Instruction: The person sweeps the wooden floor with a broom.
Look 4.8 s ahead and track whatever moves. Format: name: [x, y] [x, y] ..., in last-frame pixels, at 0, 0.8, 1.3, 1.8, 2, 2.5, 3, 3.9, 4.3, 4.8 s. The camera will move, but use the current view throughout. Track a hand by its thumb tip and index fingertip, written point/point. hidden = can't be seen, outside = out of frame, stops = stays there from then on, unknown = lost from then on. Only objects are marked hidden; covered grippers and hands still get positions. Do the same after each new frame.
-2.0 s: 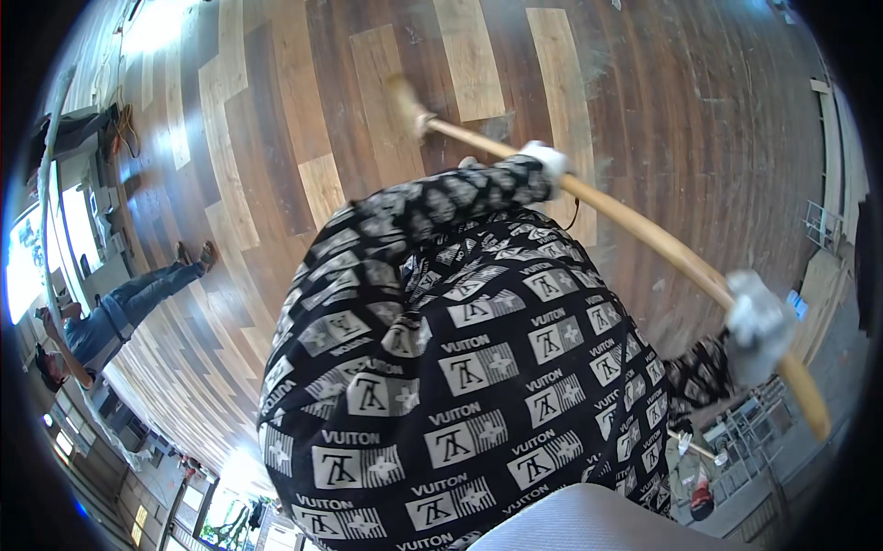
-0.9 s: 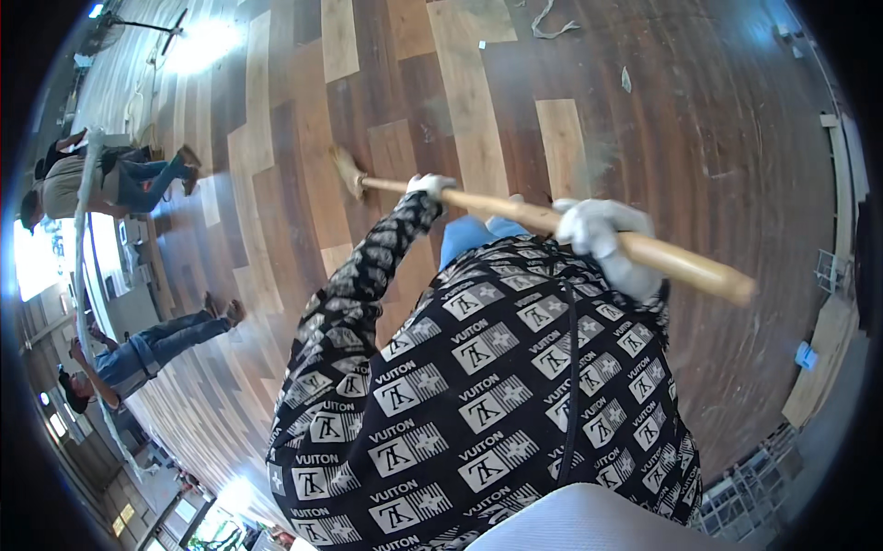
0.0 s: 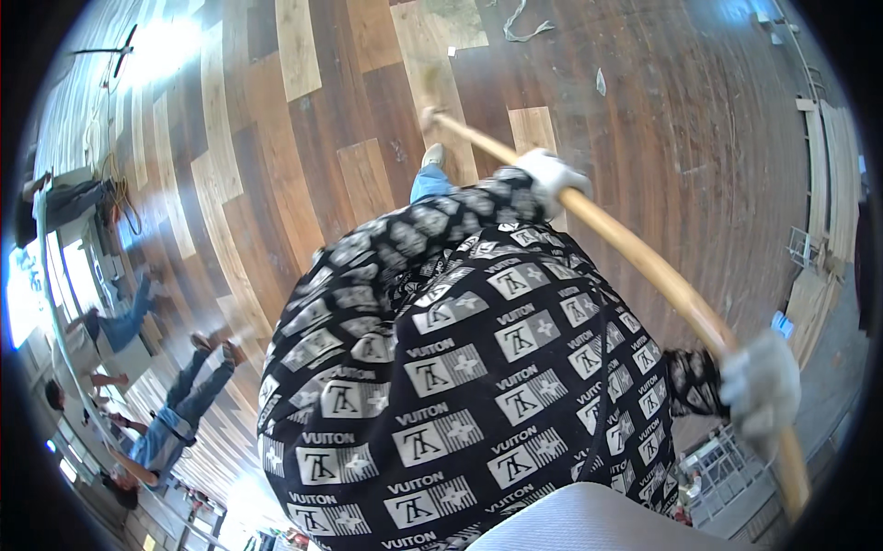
broom with bamboo handle: [614, 234] [660, 145] [599, 195] [652, 248] [678, 234] [621, 171] [591, 136] [665, 130] [732, 157] [714, 45]
left hand: [558, 201]/[576, 196] [599, 126]/[614, 126] [508, 168]/[530, 159] [574, 215]/[588, 216] [618, 189]/[632, 195] [526, 128]/[548, 124] [510, 107]/[523, 107] [582, 126]/[592, 124] [649, 139]/[658, 140] [634, 38]/[654, 43]
right hand: [743, 410]/[735, 406] [770, 187]/[742, 201] [748, 297]/[736, 305] [793, 365]/[767, 378] [761, 371]/[747, 357] [758, 289]/[748, 290] [715, 189]/[697, 188] [804, 176]/[787, 208] unknown

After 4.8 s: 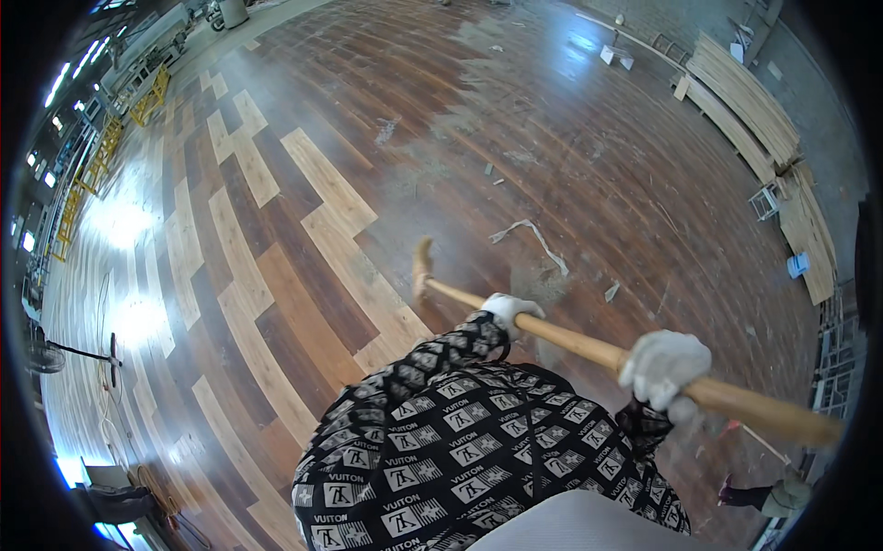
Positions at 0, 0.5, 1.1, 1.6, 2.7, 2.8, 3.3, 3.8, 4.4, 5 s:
broom with bamboo handle: [573, 342] [383, 287] [502, 268] [434, 287] [437, 271] [406, 276] [444, 245] [504, 159] [356, 150] [467, 106]
left hand: [517, 327]/[533, 315] [365, 304]/[371, 296] [506, 273]/[518, 269] [416, 316]/[424, 306] [423, 291]/[440, 278] [385, 295]/[396, 281] [420, 256]/[427, 252] [486, 200]/[503, 193] [333, 195]/[338, 189] [470, 141]/[478, 142]
right hand: [651, 402]/[648, 398] [390, 262]/[379, 266] [466, 257]/[471, 264] [470, 249]/[472, 267] [479, 275]/[480, 276] [414, 245]/[426, 264] [454, 209]/[451, 222] [493, 83]/[511, 101] [369, 87]/[364, 94] [475, 28]/[475, 46]

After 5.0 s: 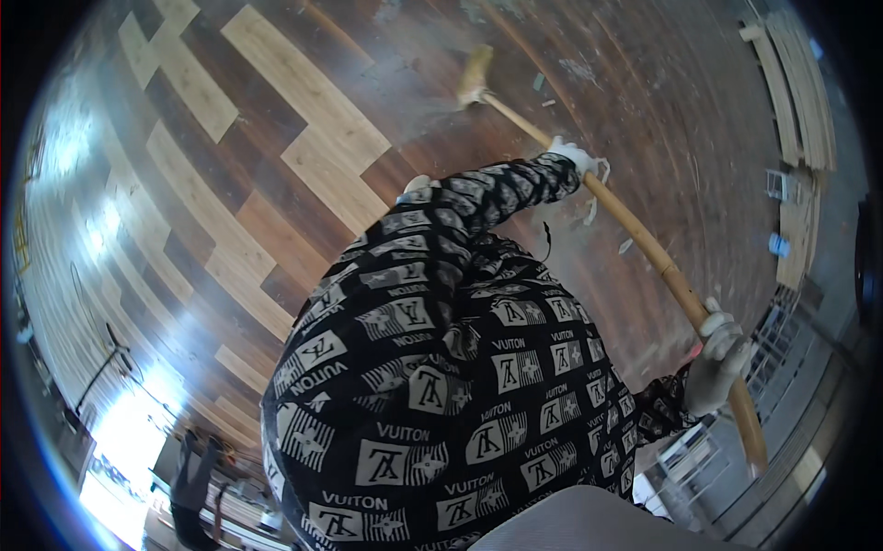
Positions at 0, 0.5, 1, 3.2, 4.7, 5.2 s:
broom with bamboo handle: [628, 222] [601, 264] [600, 267] [429, 134] [505, 156] [601, 281]
left hand: [580, 174]/[588, 175] [533, 211]/[547, 207] [532, 230]/[549, 227] [364, 127]/[371, 115] [437, 97]/[449, 101] [559, 225]/[562, 231]
right hand: [740, 339]/[714, 345] [731, 424]/[711, 436] [738, 378]/[724, 377] [566, 138]/[550, 131] [632, 253]/[611, 242] [698, 479]/[653, 481]

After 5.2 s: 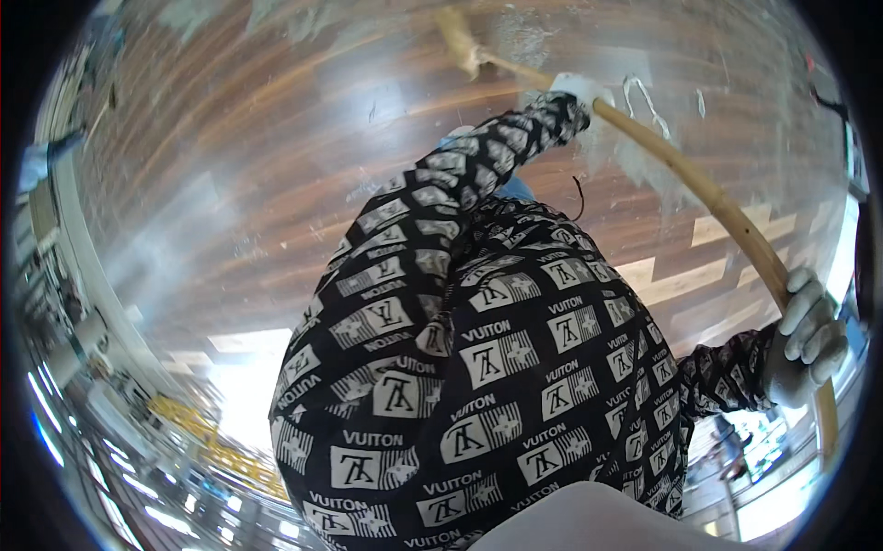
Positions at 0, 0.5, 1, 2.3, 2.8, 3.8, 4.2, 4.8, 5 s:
broom with bamboo handle: [669, 156] [685, 345] [669, 299] [700, 291] [732, 298] [713, 129] [774, 249] [767, 133] [739, 94]
left hand: [598, 109]/[605, 107] [652, 245]/[663, 256] [627, 199]/[633, 205] [631, 142]/[632, 144] [683, 193]/[687, 201] [624, 59]/[625, 62] [718, 178]/[723, 186] [680, 75]/[684, 79] [649, 36]/[655, 39]
right hand: [840, 353]/[806, 360] outside/[668, 540] [725, 523]/[731, 490] [803, 379]/[798, 371] [742, 460]/[755, 436] [812, 239]/[798, 233] [836, 386]/[833, 363] unknown

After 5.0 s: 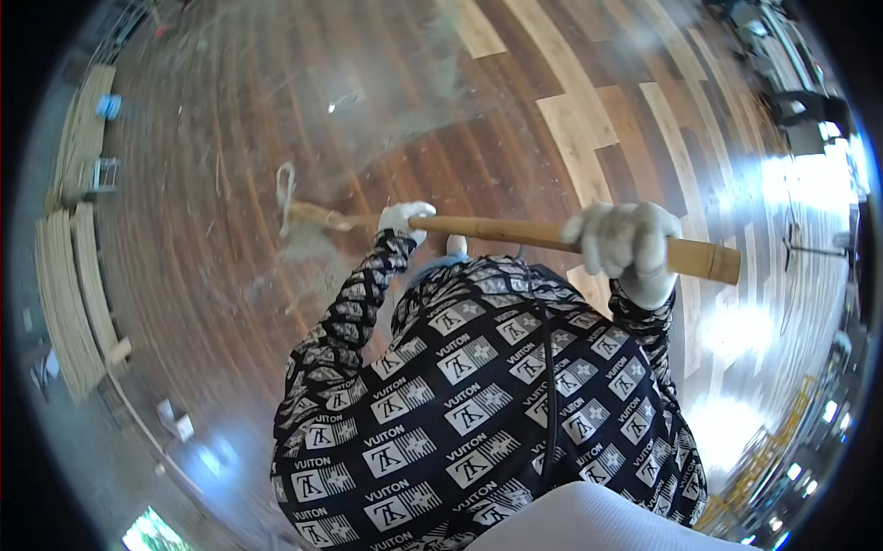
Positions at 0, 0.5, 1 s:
broom with bamboo handle: [490, 229] [656, 236] [601, 107]
left hand: [427, 219]/[433, 211] [603, 182]/[612, 186] [559, 124]/[568, 125]
right hand: [657, 228]/[632, 263] [771, 392]/[750, 361] [712, 94]/[717, 106]

